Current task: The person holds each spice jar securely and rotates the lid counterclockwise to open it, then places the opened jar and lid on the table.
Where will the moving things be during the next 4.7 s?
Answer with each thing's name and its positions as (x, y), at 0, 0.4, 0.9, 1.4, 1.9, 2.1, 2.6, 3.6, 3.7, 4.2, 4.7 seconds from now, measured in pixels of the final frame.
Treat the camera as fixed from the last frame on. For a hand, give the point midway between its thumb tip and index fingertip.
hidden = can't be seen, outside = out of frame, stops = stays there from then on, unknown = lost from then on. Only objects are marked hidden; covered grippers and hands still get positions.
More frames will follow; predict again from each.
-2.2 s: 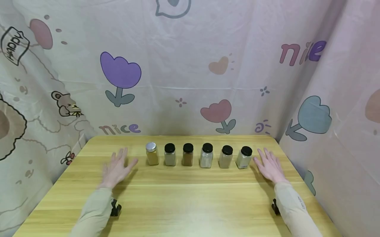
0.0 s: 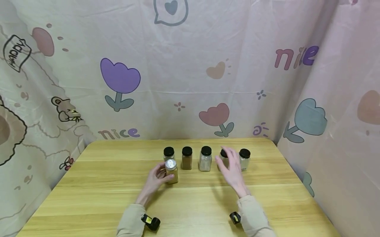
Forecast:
glass jar of yellow spice: (172, 173) (182, 175) (189, 178) stops
silver metal jar lid: (170, 164) (182, 166) (189, 169) stops
left hand: (166, 171) (178, 173) (186, 175) stops
right hand: (216, 153) (189, 166) (182, 168) stops

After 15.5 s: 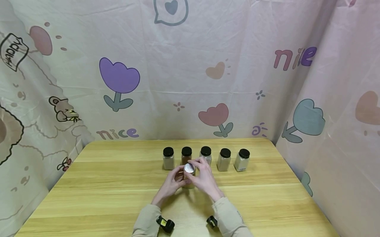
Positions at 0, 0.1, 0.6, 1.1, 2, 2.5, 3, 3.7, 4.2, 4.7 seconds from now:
glass jar of yellow spice: (189, 178) (189, 179) (186, 178) (178, 177) (155, 171) (150, 167) (147, 162) (145, 159) stops
silver metal jar lid: (189, 169) (189, 169) (188, 168) (186, 168) (176, 175) (167, 179) (159, 181) (151, 179) (148, 178) (145, 176)
left hand: (185, 176) (185, 176) (183, 176) (174, 175) (149, 170) (143, 166) (140, 161) (138, 157) (130, 158) (126, 160)
right hand: (182, 169) (182, 169) (180, 169) (179, 169) (170, 177) (162, 181) (154, 183) (144, 181) (142, 179) (139, 179)

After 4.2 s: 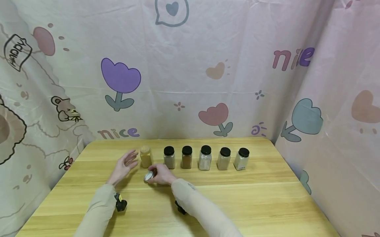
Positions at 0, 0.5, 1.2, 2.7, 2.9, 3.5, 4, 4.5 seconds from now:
glass jar of gray spice: (169, 161) (169, 161) (169, 161) (169, 161) (169, 161) (169, 161) (173, 168) (181, 177)
black jar lid: (169, 151) (169, 151) (169, 151) (169, 151) (169, 151) (169, 151) (172, 157) (180, 166)
left hand: (131, 157) (128, 159) (121, 161) (161, 160) (162, 157) (163, 156) (167, 163) (176, 173)
right hand: (143, 178) (140, 177) (152, 181) (185, 172) (187, 170) stops

